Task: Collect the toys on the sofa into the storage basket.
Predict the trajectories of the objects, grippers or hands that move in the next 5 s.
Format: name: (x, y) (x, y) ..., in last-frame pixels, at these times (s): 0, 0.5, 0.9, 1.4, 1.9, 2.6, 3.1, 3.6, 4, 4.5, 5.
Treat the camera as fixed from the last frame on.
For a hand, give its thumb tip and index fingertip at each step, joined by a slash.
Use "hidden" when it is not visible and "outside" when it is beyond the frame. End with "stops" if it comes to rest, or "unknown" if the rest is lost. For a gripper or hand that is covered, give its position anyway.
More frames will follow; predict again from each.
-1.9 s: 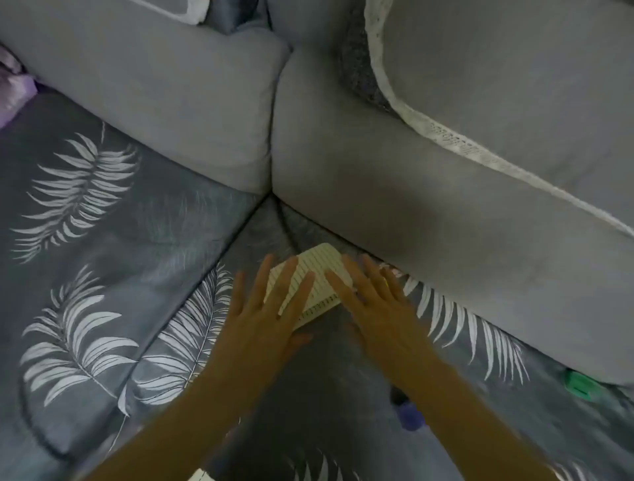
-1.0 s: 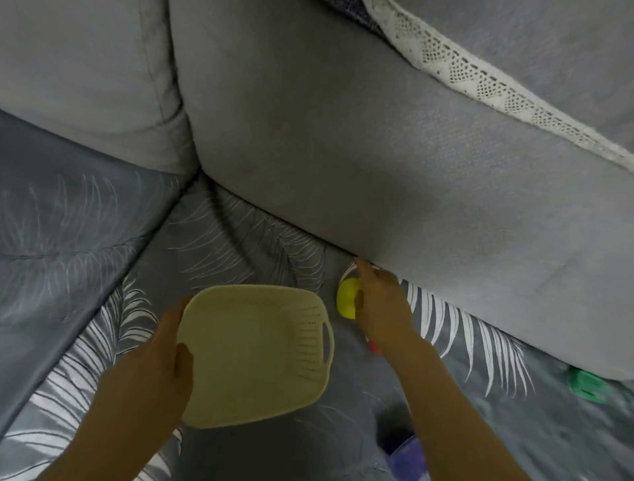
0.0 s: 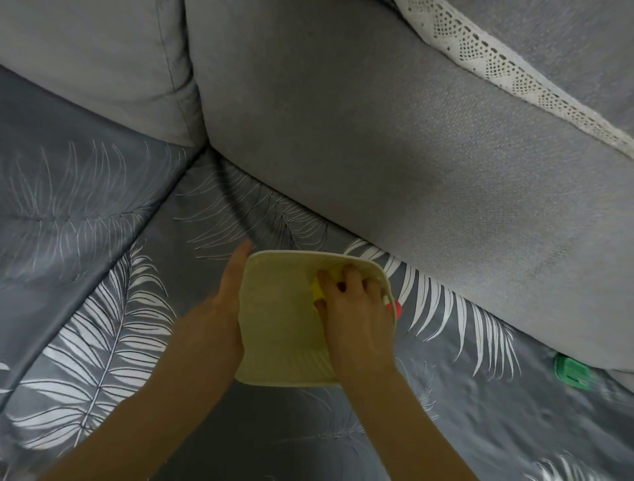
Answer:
cream plastic storage basket: (312, 317) (274, 329) (282, 346) (282, 346) (280, 339) (322, 363) (320, 376) (344, 398) outside hidden hidden
yellow toy with red spot: (325, 289) (448, 381) stops
white and red toy: (397, 310) (370, 305) (371, 294) (290, 327) (275, 326) outside stops
purple box: (394, 426) (394, 426) (394, 426) (394, 426) (394, 426) (382, 413) (375, 350) (278, 333) (308, 339) (420, 418) outside
left hand: (258, 303)/(235, 238) (231, 319)/(225, 261) (240, 416)/(262, 282) (237, 418)/(268, 291) (199, 345)/(230, 288) (262, 360)/(281, 296) (295, 363)/(283, 316) (252, 371)/(239, 284) (349, 442)/(358, 329) unknown
right hand: (326, 320)/(332, 291) (370, 314)/(370, 287) (365, 305)/(372, 278) (282, 334)/(293, 305) (267, 353)/(266, 314) (377, 427)/(387, 387) (372, 387)/(405, 348) (278, 375)/(293, 315) (339, 457)/(352, 350) outside unknown

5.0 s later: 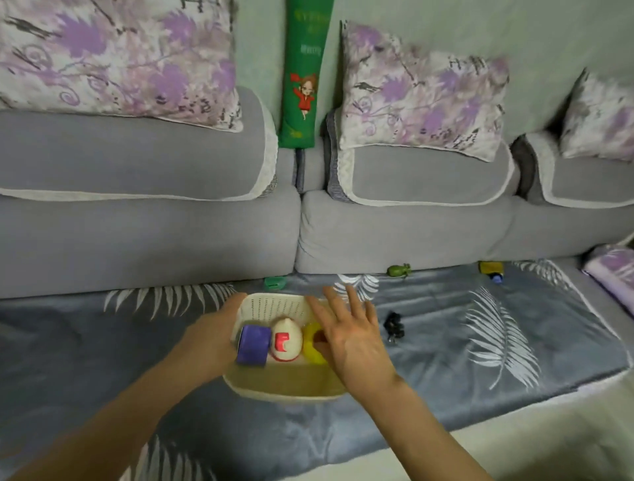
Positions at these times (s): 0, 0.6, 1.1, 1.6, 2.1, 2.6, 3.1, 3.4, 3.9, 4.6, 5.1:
cream plastic storage basket: (287, 347) (356, 301) (364, 314) (368, 322) (363, 326) (350, 356) (344, 370) (330, 349) (316, 338) (291, 318) (309, 312)
black toy: (394, 326) (394, 326) (394, 326) (392, 325) (371, 330) (412, 309) stops
clear packet of colorful toys: (330, 338) (330, 338) (330, 338) (330, 338) (330, 338) (330, 338) (326, 340) (325, 342) (313, 349) (313, 349) hidden
green and yellow tin: (274, 284) (274, 284) (274, 284) (274, 284) (274, 284) (274, 284) (274, 284) (274, 284) (274, 284) (267, 290) (296, 344)
left hand: (262, 333)/(261, 298) (337, 288)/(326, 270) unknown
right hand: (322, 364)/(320, 313) (382, 306)/(376, 268) unknown

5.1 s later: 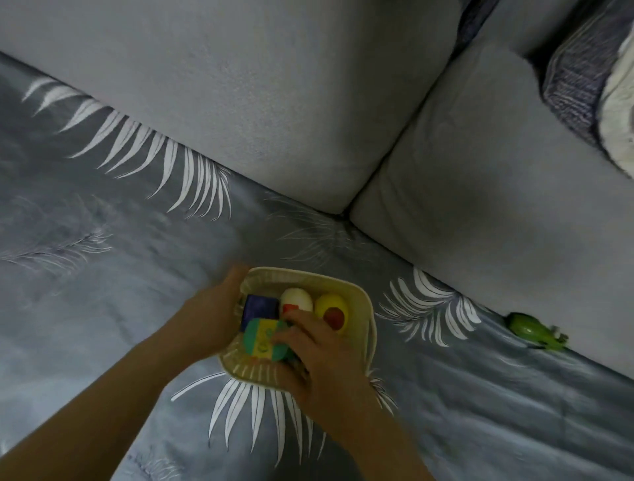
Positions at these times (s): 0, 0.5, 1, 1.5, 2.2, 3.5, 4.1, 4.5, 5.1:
cream plastic storage basket: (299, 329) (449, 401) (524, 426) (519, 423) (511, 425) hidden hidden outside outside
green and yellow tin: (266, 339) outside stops
green toy grenade: (535, 331) (535, 331) (521, 326) (504, 325) outside stops
left hand: (263, 301)/(257, 278) (418, 362)/(421, 323) (503, 385)/(490, 347) (496, 383)/(491, 353) (482, 393)/(489, 357) unknown
right hand: (272, 369)/(271, 344) (491, 404)/(452, 376) (567, 382)/(563, 346) (566, 359)/(570, 339) (557, 442)/(575, 421) unknown

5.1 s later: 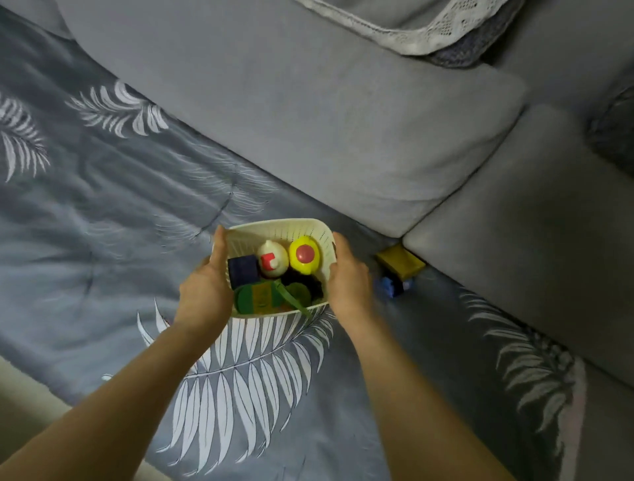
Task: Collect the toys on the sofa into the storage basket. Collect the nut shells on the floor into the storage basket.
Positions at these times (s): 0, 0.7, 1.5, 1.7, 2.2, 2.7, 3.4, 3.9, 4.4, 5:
cream plastic storage basket: (279, 268) (286, 270) (290, 271) (291, 272) (293, 271) (288, 269) (286, 273) (93, 302) hidden hidden
shiny gold box: (399, 262) (391, 257) (350, 269) (334, 274) stops
blue bear figure: (394, 286) (394, 286) (394, 286) (391, 278) (382, 258) (297, 273) (299, 278) stops
left hand: (227, 270)/(219, 219) (230, 281)/(228, 229) (239, 285)/(234, 229) (238, 283)/(235, 228) (237, 282)/(233, 228) (239, 284)/(233, 228) (238, 288)/(228, 235) outside unknown
right hand: (335, 262)/(330, 235) (388, 277)/(399, 254) (330, 270)/(326, 268) (356, 261)/(339, 246) (383, 267)/(384, 247) (301, 265)/(301, 246) (317, 279)/(330, 249) (172, 302)/(200, 224) unknown

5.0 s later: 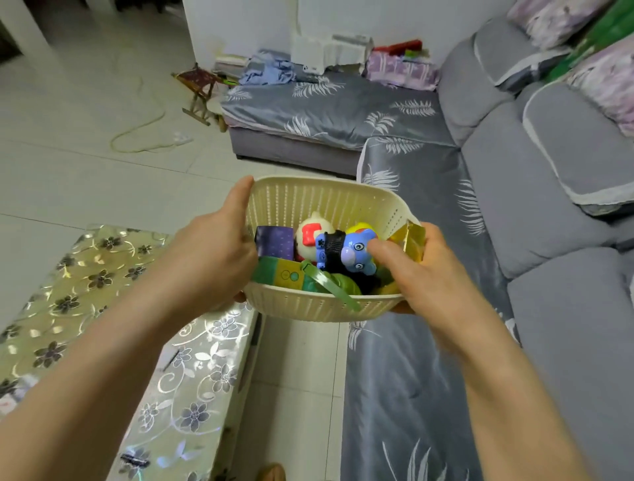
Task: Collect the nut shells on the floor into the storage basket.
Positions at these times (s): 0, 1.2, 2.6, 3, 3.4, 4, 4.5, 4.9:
cream plastic storage basket: (330, 248) (236, 41) outside outside outside (127, 189) (173, 232) (182, 240)
left hand: (245, 228)/(256, 166) (194, 20)/outside outside outside (21, 48)/outside (144, 172)/(141, 176) (181, 215)/(187, 220) (190, 226)/(197, 230)
right hand: (369, 245)/(386, 229) (252, 5)/(258, 8) outside outside outside (105, 176)/(95, 184) (155, 226)/(154, 234) (167, 234)/(163, 244)

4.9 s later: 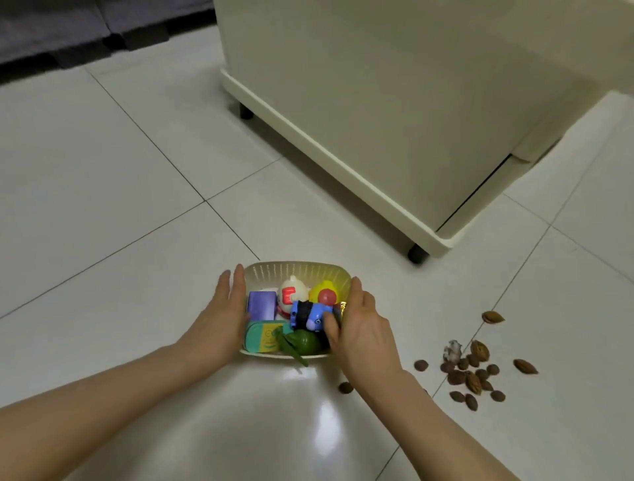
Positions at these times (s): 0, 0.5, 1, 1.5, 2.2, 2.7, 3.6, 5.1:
cream plastic storage basket: (295, 310) (282, 307) stops
handful of brown nut shells: (421, 366) (421, 366) (421, 366) (429, 393) (421, 386) (343, 293) hidden hidden
handful of brown nut shells: (474, 384) (474, 384) (474, 384) (462, 399) (466, 388) (410, 322) (314, 283) (314, 283)
handful of brown and pale nut shells: (455, 357) (455, 357) (455, 357) (455, 357) (455, 357) (455, 357) (455, 357) (428, 351)
handful of brown nut shells: hidden hidden hidden hidden hidden (526, 438) (526, 438) (524, 377)
left hand: (246, 316)/(242, 262) (397, 465)/(428, 380) (429, 441)/(415, 358) (439, 402)/(442, 370) (444, 396)/(423, 395) (356, 277)/(369, 284) (443, 462)/(427, 359) (443, 362)/(441, 355)
right hand: (329, 309)/(355, 274) (461, 455)/(479, 371) (468, 445)/(517, 393) (447, 408)/(457, 379) (467, 387)/(472, 387) (423, 324)/(418, 331) (477, 473)/(526, 410) (500, 372)/(500, 375)

